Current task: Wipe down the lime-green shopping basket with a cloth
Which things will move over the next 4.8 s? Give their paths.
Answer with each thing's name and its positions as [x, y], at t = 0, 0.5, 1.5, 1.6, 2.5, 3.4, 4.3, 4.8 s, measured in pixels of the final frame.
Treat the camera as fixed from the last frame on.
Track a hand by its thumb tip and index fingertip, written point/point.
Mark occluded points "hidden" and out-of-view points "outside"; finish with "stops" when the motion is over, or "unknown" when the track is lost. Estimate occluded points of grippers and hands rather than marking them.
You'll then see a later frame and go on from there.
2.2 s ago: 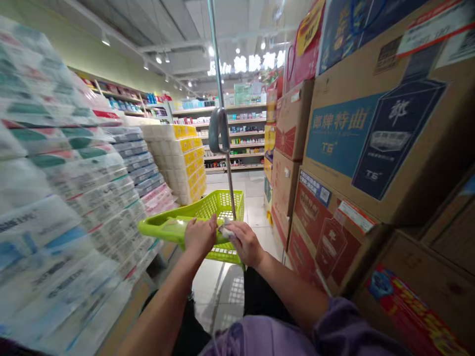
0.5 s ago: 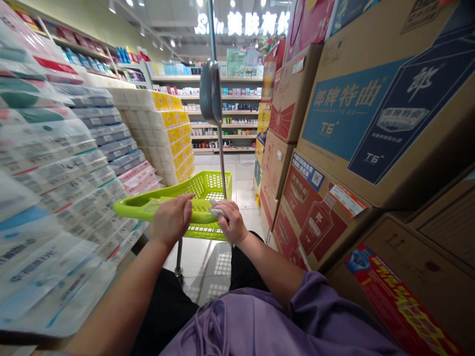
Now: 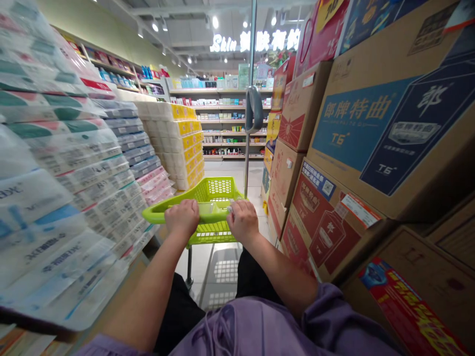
lime-green shopping basket cart: [209, 206] [215, 203] [220, 199] [220, 199] [222, 208] [210, 213] [211, 202] [215, 202]
small whitish cloth: [230, 210] [217, 212] [223, 217] [222, 219] [195, 218] [185, 221] [223, 209] [213, 210]
left hand: [195, 203]/[193, 208] [212, 211]/[212, 207] [228, 224]/[225, 206] [224, 224]/[224, 208] [195, 217]/[192, 222] [184, 220]/[184, 226] [223, 212]/[222, 206] [202, 198]/[203, 182]
right hand: [232, 215]/[228, 207] [221, 220]/[217, 208] [234, 204]/[232, 199] [235, 204]/[233, 199] [244, 201]/[240, 197] [230, 210]/[228, 204] [228, 211]/[226, 205] [213, 224]/[205, 212]

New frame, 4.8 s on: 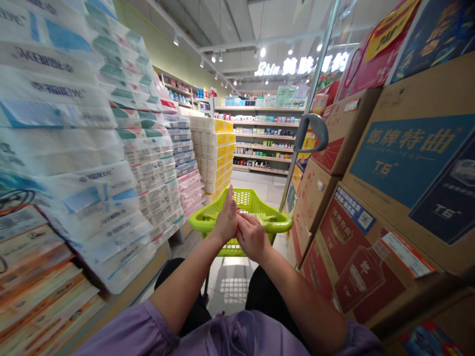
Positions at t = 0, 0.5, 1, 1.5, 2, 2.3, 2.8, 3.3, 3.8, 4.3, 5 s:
lime-green shopping basket cart: [242, 208] [238, 214] [240, 205] [236, 216] [231, 215] [225, 210] [221, 212] stops
small whitish cloth: [239, 215] [251, 213] [234, 214] [269, 214] [249, 221] [248, 223] [245, 227] [237, 228] [233, 227] [229, 231] [239, 226]
left hand: [232, 202]/[234, 188] [230, 207]/[226, 217] [229, 212]/[225, 216] [226, 213]/[221, 217] [221, 205]/[223, 205] [242, 221]/[243, 222] [237, 229]/[236, 230] [230, 226]/[227, 234] [227, 225]/[226, 231] stops
right hand: [237, 228]/[232, 215] [252, 218]/[251, 213] [236, 220]/[233, 214] [272, 215]/[271, 220] [249, 219]/[249, 225] [239, 226]/[238, 229] [249, 223]/[244, 231] [239, 228]/[234, 232] [235, 226]/[229, 223] [232, 228]/[226, 231] [245, 225]/[236, 226]

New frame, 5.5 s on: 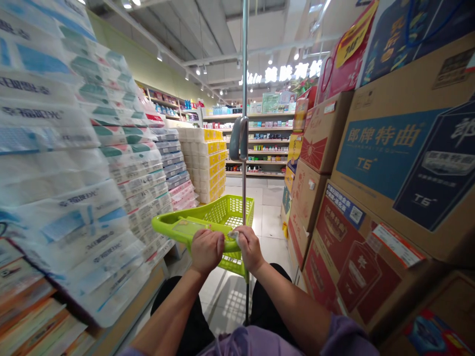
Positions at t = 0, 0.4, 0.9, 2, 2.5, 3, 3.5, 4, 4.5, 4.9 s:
lime-green shopping basket cart: [215, 220] [215, 218] [223, 225] [248, 216] [237, 221] [237, 226] [235, 219] [235, 221] [228, 226] [222, 231]
small whitish cloth: [234, 235] [235, 231] [242, 233] [237, 225] [253, 239] [211, 223] [251, 237] [248, 239] [247, 252] [242, 255]
left hand: [221, 236]/[222, 243] [223, 232]/[223, 241] [209, 222]/[213, 219] [238, 234]/[238, 216] [244, 242]/[247, 239] [203, 229]/[206, 218] [253, 241]/[251, 226] [247, 238]/[241, 244] [245, 242]/[250, 245] [237, 249]/[242, 251]
right hand: [241, 234]/[233, 235] [240, 231]/[233, 233] [248, 232]/[242, 234] [239, 225]/[232, 209] [259, 214]/[253, 217] [257, 218]/[254, 220] [257, 218]/[254, 219] [265, 219]/[257, 217] [269, 208]/[264, 215] [268, 212]/[262, 216]

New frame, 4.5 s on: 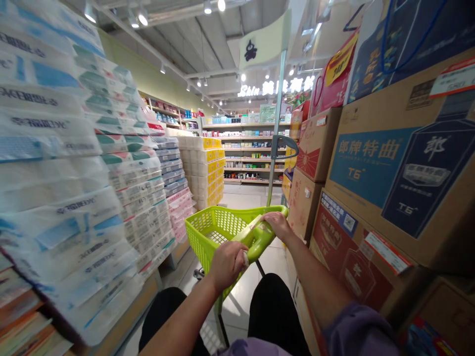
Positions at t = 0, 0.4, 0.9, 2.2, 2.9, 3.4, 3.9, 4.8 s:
lime-green shopping basket cart: [226, 233] [219, 238] [211, 244] [205, 252] stops
small whitish cloth: [244, 260] [239, 263] [245, 255] [244, 243] [218, 255] [237, 245] [216, 242] [229, 245]
left hand: [242, 249]/[247, 252] [234, 256]/[239, 259] [239, 252]/[242, 255] [240, 249]/[241, 239] [214, 239]/[216, 247] [238, 244]/[239, 242] [208, 247]/[214, 233] [221, 242]/[224, 247]
right hand: [266, 216]/[261, 222] [265, 220]/[259, 223] [251, 236]/[247, 228] [254, 230]/[256, 239] stops

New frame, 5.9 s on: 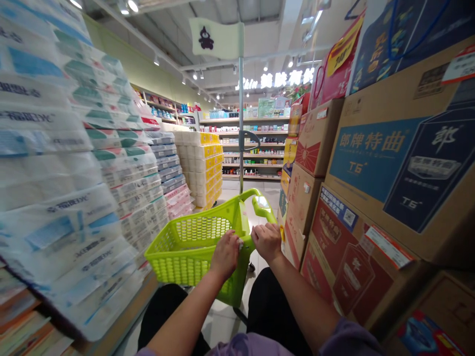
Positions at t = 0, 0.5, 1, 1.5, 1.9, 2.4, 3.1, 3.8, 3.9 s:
small whitish cloth: [239, 240] [236, 241] [221, 243] [208, 245] [233, 245] [232, 244] [226, 240] [233, 242] [233, 244]
left hand: [236, 244]/[238, 239] [233, 242]/[234, 235] [217, 244]/[216, 246] [208, 245]/[207, 243] [233, 251]/[231, 239] [234, 247]/[231, 234] [227, 242]/[227, 233] [231, 247]/[235, 239] [231, 248]/[234, 242]

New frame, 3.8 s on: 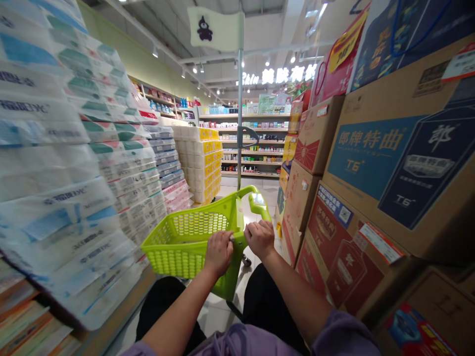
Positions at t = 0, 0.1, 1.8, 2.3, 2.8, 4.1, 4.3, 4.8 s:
small whitish cloth: [231, 237] [231, 239] [198, 246] [232, 239] [214, 240] [201, 247] hidden hidden
left hand: [228, 242]/[232, 235] [228, 243]/[231, 237] [194, 244]/[197, 242] [229, 238]/[232, 235] [212, 243]/[216, 231] [204, 245]/[203, 241] [203, 241]/[205, 240] [205, 245]/[205, 241]

